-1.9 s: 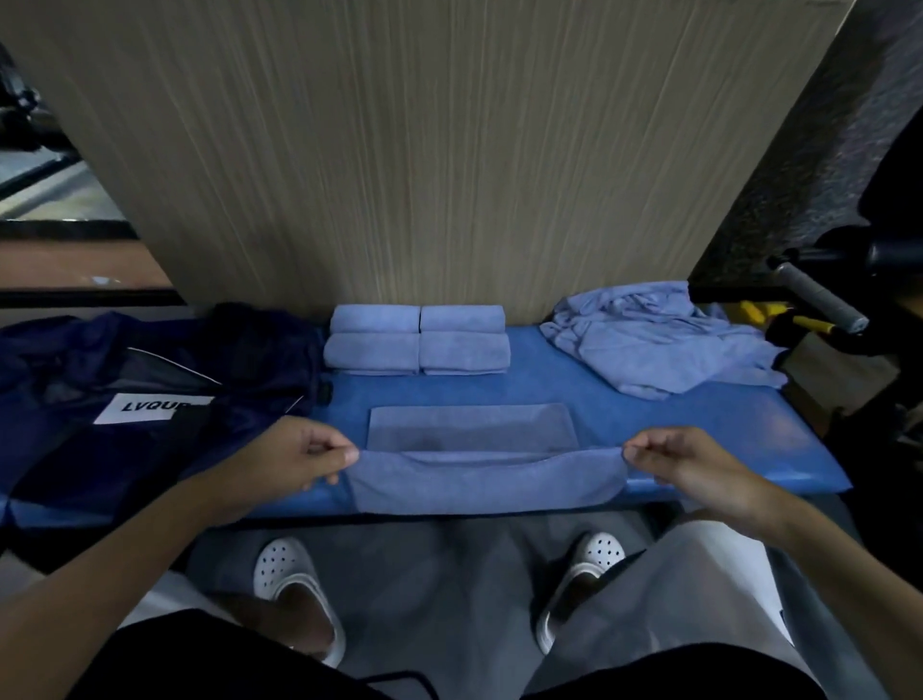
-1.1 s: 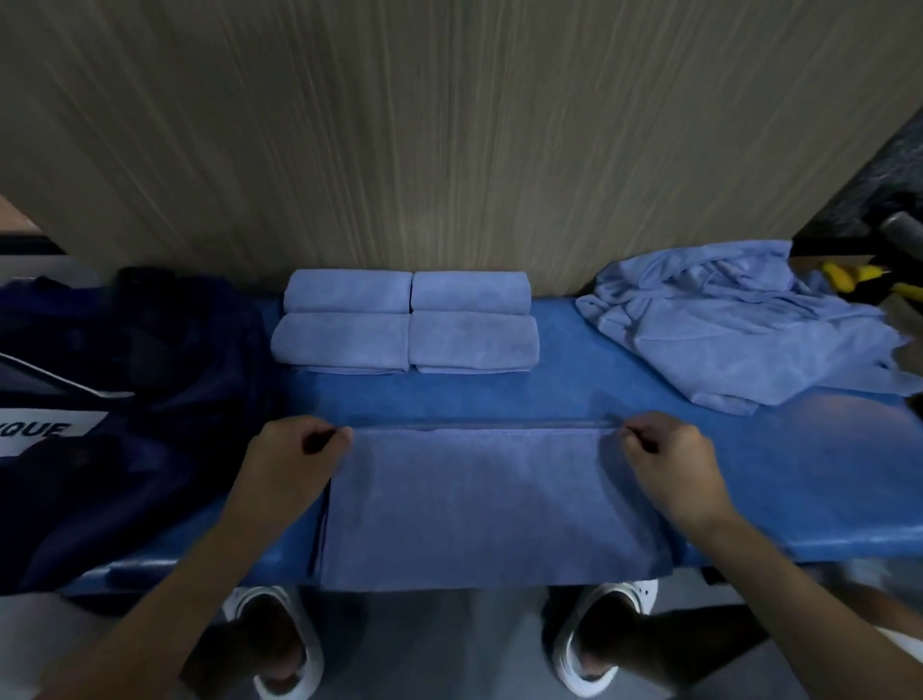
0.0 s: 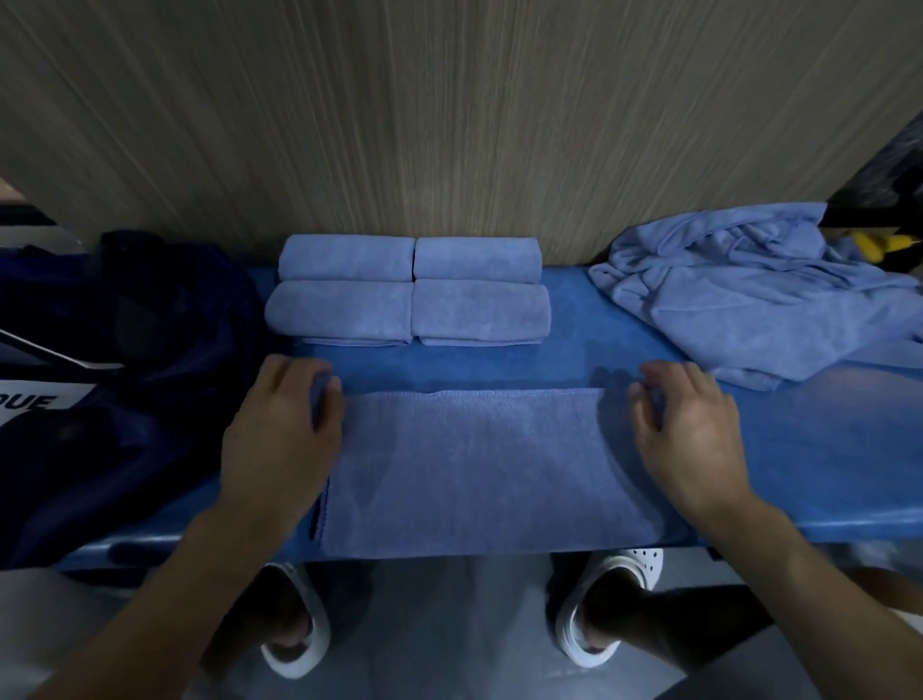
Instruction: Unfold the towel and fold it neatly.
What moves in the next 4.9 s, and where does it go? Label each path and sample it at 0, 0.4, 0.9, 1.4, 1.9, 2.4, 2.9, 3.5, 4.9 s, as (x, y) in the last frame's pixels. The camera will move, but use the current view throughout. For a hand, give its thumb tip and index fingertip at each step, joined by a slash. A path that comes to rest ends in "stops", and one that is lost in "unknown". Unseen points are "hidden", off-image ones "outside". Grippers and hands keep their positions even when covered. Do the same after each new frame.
blue microfiber towel: (483, 471) (488, 468) (522, 469) (499, 470) (495, 469) (497, 482) (479, 488) (449, 474) (452, 484)
left hand: (328, 379)/(326, 380) (449, 476)/(444, 413) (496, 481)/(483, 414) (429, 470)/(426, 409) (445, 478)/(446, 423) (480, 489)/(479, 426) (455, 495)/(443, 438) (399, 394)/(378, 383) (383, 439)/(387, 429)
right hand: (638, 383)/(642, 380) (523, 468)/(521, 422) (570, 445)/(570, 397) (571, 445)/(568, 398) (549, 475)/(554, 435) (542, 466)/(546, 432) (505, 459)/(504, 430) (488, 393)/(516, 392) (522, 417)/(507, 410)

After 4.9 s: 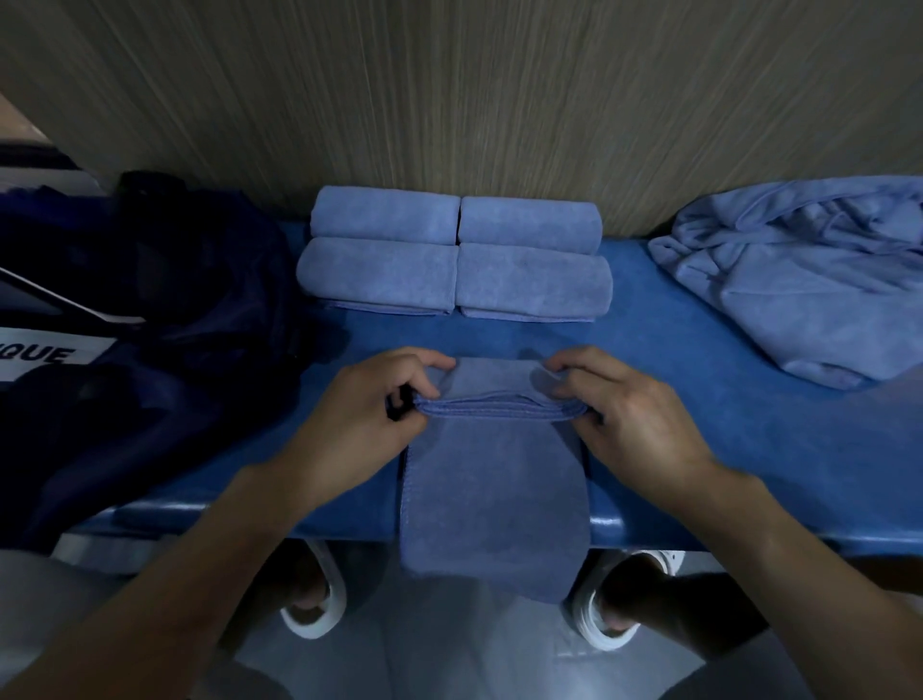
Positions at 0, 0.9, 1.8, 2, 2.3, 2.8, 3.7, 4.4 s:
blue microfiber towel: (496, 469) (492, 472) (492, 471) (493, 471) (492, 471) (493, 464) (492, 476) (493, 405)
left hand: (422, 416)/(429, 406) (423, 429)/(427, 426) (454, 422)/(439, 356) (453, 418)/(447, 372) (447, 422)/(454, 357) (442, 422)/(455, 381) (459, 461)/(447, 402) (434, 407)/(452, 378)
right hand: (574, 401)/(558, 393) (569, 424)/(569, 421) (552, 418)/(558, 353) (538, 422)/(550, 370) (540, 423)/(546, 383) (563, 423)/(569, 391) (557, 463)/(549, 377) (561, 413)/(560, 375)

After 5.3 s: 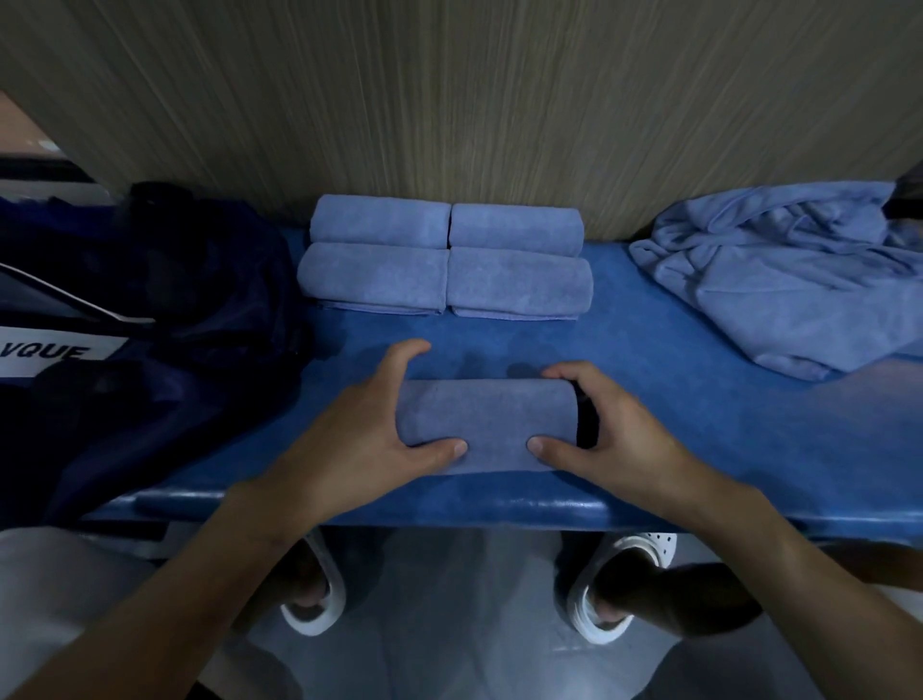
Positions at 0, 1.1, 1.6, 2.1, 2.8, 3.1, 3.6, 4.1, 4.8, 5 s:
blue microfiber towel: (487, 423) (382, 220) (366, 215) stops
blue towel with printed text: hidden hidden hidden (812, 212) (855, 164) (838, 171) (746, 334) (722, 334) (615, 404) (559, 436)
left hand: (467, 449)/(437, 343) (345, 220)/(320, 197) (523, 176)/(497, 151) (762, 221)/(751, 197) (758, 132)/(776, 122) (715, 80)/(712, 77) (625, 317)/(605, 334) (609, 365)/(603, 371) (469, 260)/(461, 286) (452, 307)/(457, 274)
right hand: (527, 442)/(536, 375) (411, 214)/(446, 229) (565, 212)/(584, 232) (818, 272)/(813, 238) (922, 203)/(915, 112) outside (851, 350)/(838, 353) (772, 406)/(800, 423) (753, 293)/(745, 283) (712, 343)/(724, 298)

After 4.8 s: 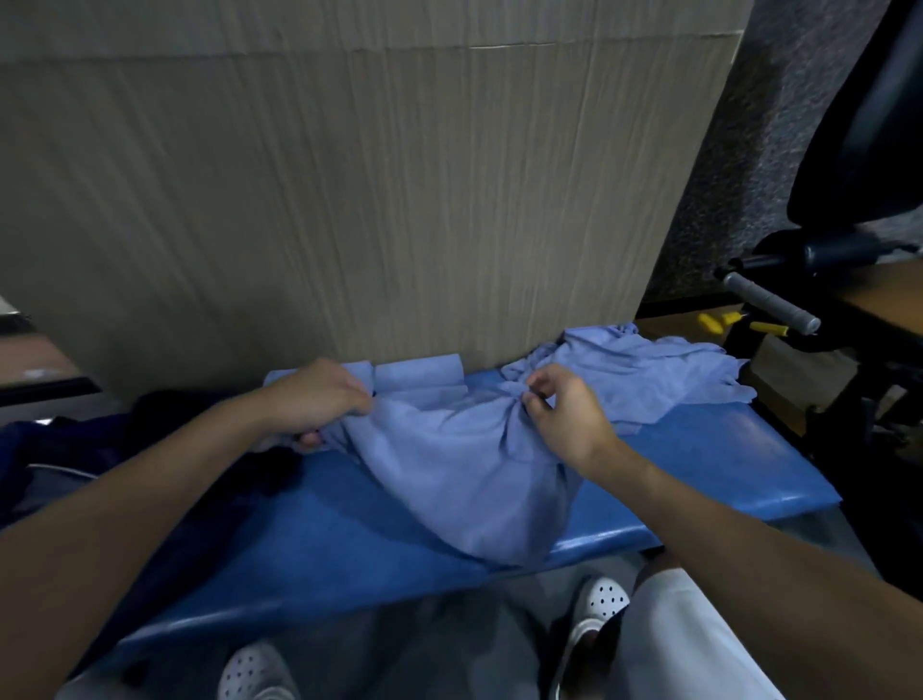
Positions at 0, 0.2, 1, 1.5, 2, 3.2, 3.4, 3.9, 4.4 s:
blue towel with printed text: (464, 469) (450, 504) (460, 495) (443, 504) (397, 432) (378, 424) (381, 421) (365, 381) (385, 386)
left hand: (364, 405)/(357, 419) (365, 433)/(366, 413) (356, 437)/(349, 452) (334, 446)/(330, 460) (266, 301)/(261, 301) (330, 285)/(343, 291) (285, 293)/(294, 269) (183, 286)/(181, 258) (184, 265)/(182, 259)
right hand: (530, 391)/(526, 386) (529, 423)/(533, 395) (532, 533)/(544, 534) (510, 550)/(525, 499) (498, 361)/(499, 340) (392, 296)/(394, 263) (448, 275)/(433, 279) (496, 258)/(489, 254) (519, 261)/(518, 247)

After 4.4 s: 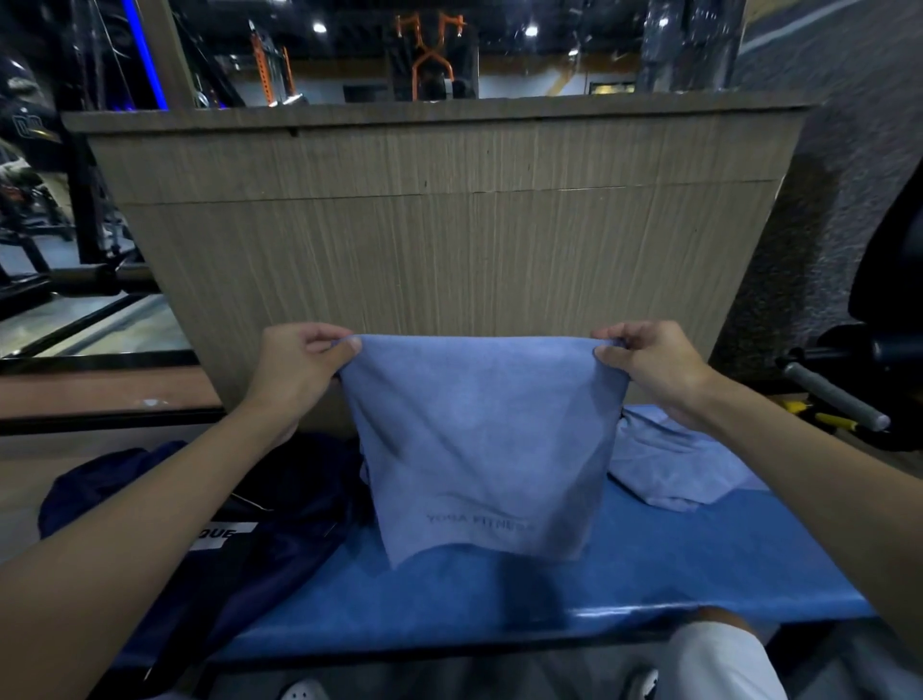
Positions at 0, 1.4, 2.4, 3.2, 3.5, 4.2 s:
blue towel with printed text: (483, 440) (514, 433) (499, 506) (494, 579) stops
left hand: (355, 340)/(355, 336) (383, 377)/(378, 345) (385, 475)/(387, 496) (425, 561)/(423, 563) (425, 548)/(427, 526) (440, 547)/(429, 535)
right hand: (594, 351)/(593, 339) (631, 339)/(644, 350) (632, 498)/(638, 501) (572, 563)/(565, 554) (570, 527)/(568, 512) (563, 523)/(578, 522)

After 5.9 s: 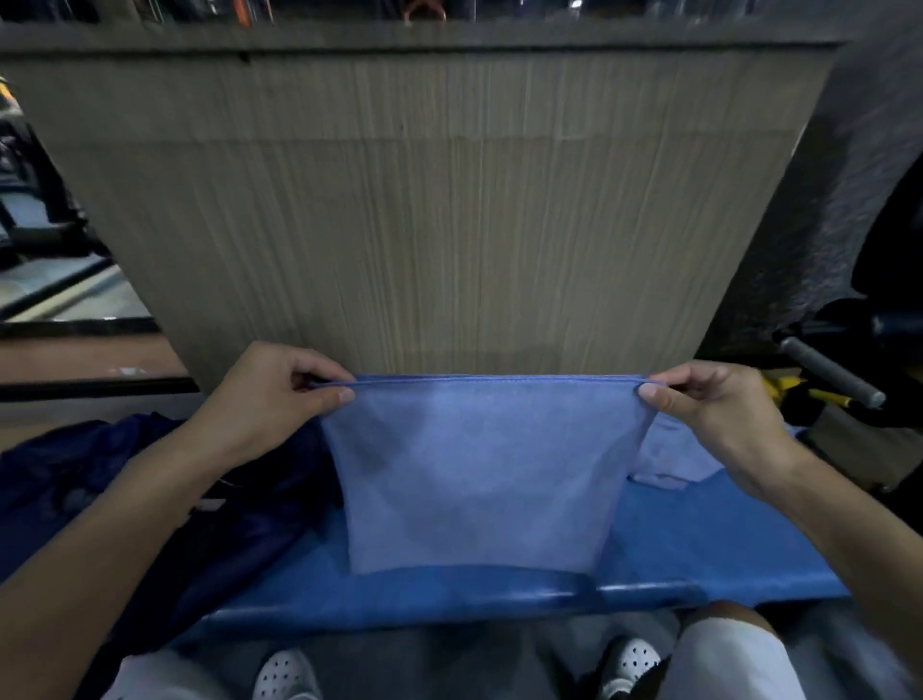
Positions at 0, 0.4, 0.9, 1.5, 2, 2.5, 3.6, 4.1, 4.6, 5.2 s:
blue towel with printed text: (483, 473) (493, 436) (495, 426) (505, 409) (512, 414) (542, 426) (546, 420) (540, 425) (521, 414) (523, 446)
left hand: (348, 396)/(365, 382) (354, 344)/(346, 336) (322, 296)/(338, 297) (327, 279)/(343, 278) (348, 279)/(370, 314) (377, 318)/(402, 307) (366, 326)/(381, 323) (355, 321)/(370, 330) (325, 300)/(349, 313) (356, 333)/(368, 352)
right hand: (639, 389)/(643, 389) (676, 335)/(684, 344) (692, 315)/(707, 319) (707, 282)/(703, 291) (716, 274)/(710, 286) (734, 260)/(729, 269) (738, 259)/(736, 266) (722, 273)/(718, 278) (712, 288)/(712, 297) (706, 313)/(709, 327)

